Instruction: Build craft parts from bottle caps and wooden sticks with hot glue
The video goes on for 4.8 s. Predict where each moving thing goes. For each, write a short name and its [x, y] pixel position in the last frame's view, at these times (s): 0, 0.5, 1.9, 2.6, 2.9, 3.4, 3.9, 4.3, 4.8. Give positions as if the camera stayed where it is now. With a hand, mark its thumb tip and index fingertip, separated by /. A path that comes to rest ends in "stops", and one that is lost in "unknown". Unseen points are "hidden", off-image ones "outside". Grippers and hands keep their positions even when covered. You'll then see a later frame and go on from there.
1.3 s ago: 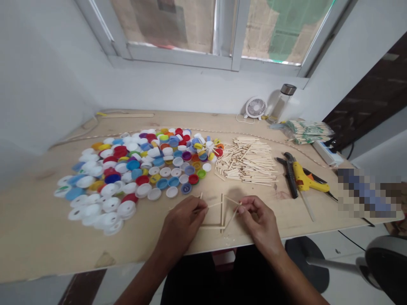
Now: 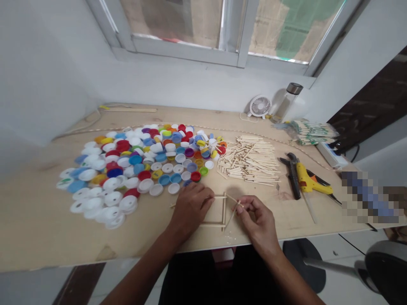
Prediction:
left hand: [212, 198]/[213, 202] [211, 198]/[213, 202] [219, 213]/[226, 197] [220, 213]/[226, 197] [221, 213]/[226, 197] [193, 216]/[202, 195] [178, 220]/[184, 201] [179, 223]/[184, 202] [172, 215]/[175, 201]
right hand: [237, 206]/[238, 204] [237, 206]/[237, 204] [235, 209]/[234, 204] [235, 208]/[233, 205] [235, 208]/[233, 205] [236, 207]/[235, 204] [239, 206]/[239, 203] [246, 209]/[247, 196] [270, 200]/[267, 197]

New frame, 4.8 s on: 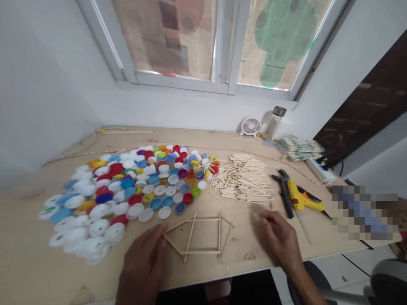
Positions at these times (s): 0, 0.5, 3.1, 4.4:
yellow hot glue gun: [300, 199] [300, 199] [234, 274] [230, 269]
left hand: [162, 244]/[165, 227] [159, 243]/[164, 229] [161, 236]/[157, 236] [164, 235]/[160, 227]
right hand: [264, 220]/[261, 217] [270, 216]/[267, 211] [232, 288]/[230, 287] [229, 283]/[228, 277]

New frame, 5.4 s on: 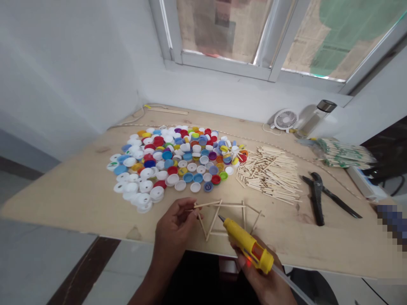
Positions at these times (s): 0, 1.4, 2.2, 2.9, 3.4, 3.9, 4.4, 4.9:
yellow hot glue gun: [247, 242] [240, 255] [237, 255] [237, 255] [238, 255] [238, 257] [239, 260] [249, 243]
right hand: [242, 256]/[235, 250] [236, 268]/[237, 269] [233, 268]/[240, 270] [232, 266]/[240, 270] [233, 267]/[240, 271] [233, 268]/[239, 271] [233, 271]/[239, 273] [244, 253]/[248, 257]

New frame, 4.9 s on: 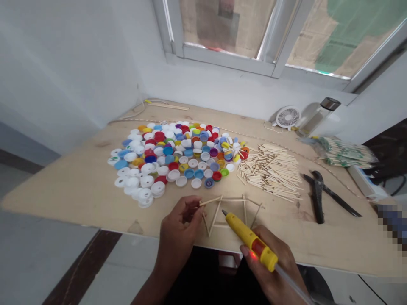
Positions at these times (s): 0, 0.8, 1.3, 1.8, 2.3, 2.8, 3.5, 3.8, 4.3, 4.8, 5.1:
yellow hot glue gun: [249, 239] [240, 234] [242, 234] [297, 225] [253, 183] [244, 189] stops
left hand: [203, 209]/[200, 203] [202, 209]/[199, 203] [203, 209]/[200, 203] [205, 208]/[202, 201] [207, 206]/[205, 200] [208, 205]/[207, 200] stops
right hand: [245, 248]/[248, 252] [238, 241]/[241, 247] [239, 241]/[243, 247] [281, 234]/[281, 233] [251, 193]/[250, 194] [243, 197]/[246, 200] stops

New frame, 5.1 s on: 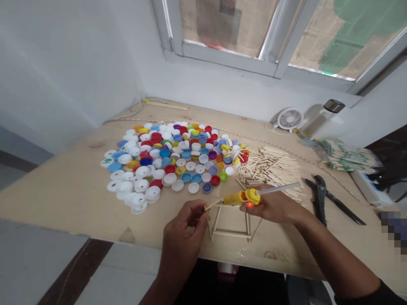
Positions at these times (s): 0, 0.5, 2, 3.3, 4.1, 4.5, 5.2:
yellow hot glue gun: [242, 197] [242, 197] [288, 186] [331, 208] [343, 217] stops
left hand: [206, 214]/[206, 208] [206, 212]/[207, 208] [207, 212]/[206, 207] [209, 213]/[205, 205] [211, 214]/[210, 208] [213, 216]/[212, 210] [214, 217]/[213, 212]
right hand: [242, 206]/[247, 208] [241, 205]/[246, 206] [275, 200]/[273, 195] [341, 223]/[336, 208] [263, 232]/[258, 231] [256, 235]/[253, 242] [255, 237]/[255, 249]

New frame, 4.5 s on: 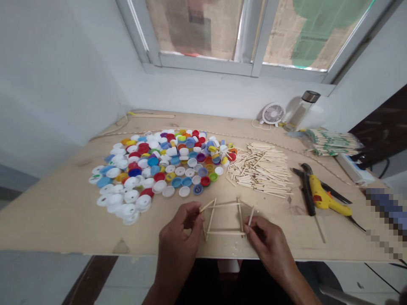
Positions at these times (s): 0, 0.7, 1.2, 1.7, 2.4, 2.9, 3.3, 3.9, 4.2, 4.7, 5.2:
left hand: [201, 214]/[200, 209] [202, 216]/[201, 211] [202, 216]/[201, 211] [201, 216]/[201, 211] [203, 215]/[202, 210] [201, 216]/[202, 210] [203, 216]/[202, 209] [205, 217]/[203, 209] [207, 225]/[207, 222] [209, 229]/[211, 235] [209, 228]/[211, 234]
right hand: [246, 227]/[245, 234] [245, 229]/[247, 241] [247, 228]/[249, 241] [256, 230]/[256, 231] [217, 242]/[214, 239] [215, 239]/[213, 241] [214, 234]/[215, 243] [214, 236]/[213, 243] [214, 236]/[213, 244] [215, 237]/[213, 242] [221, 230]/[213, 226]

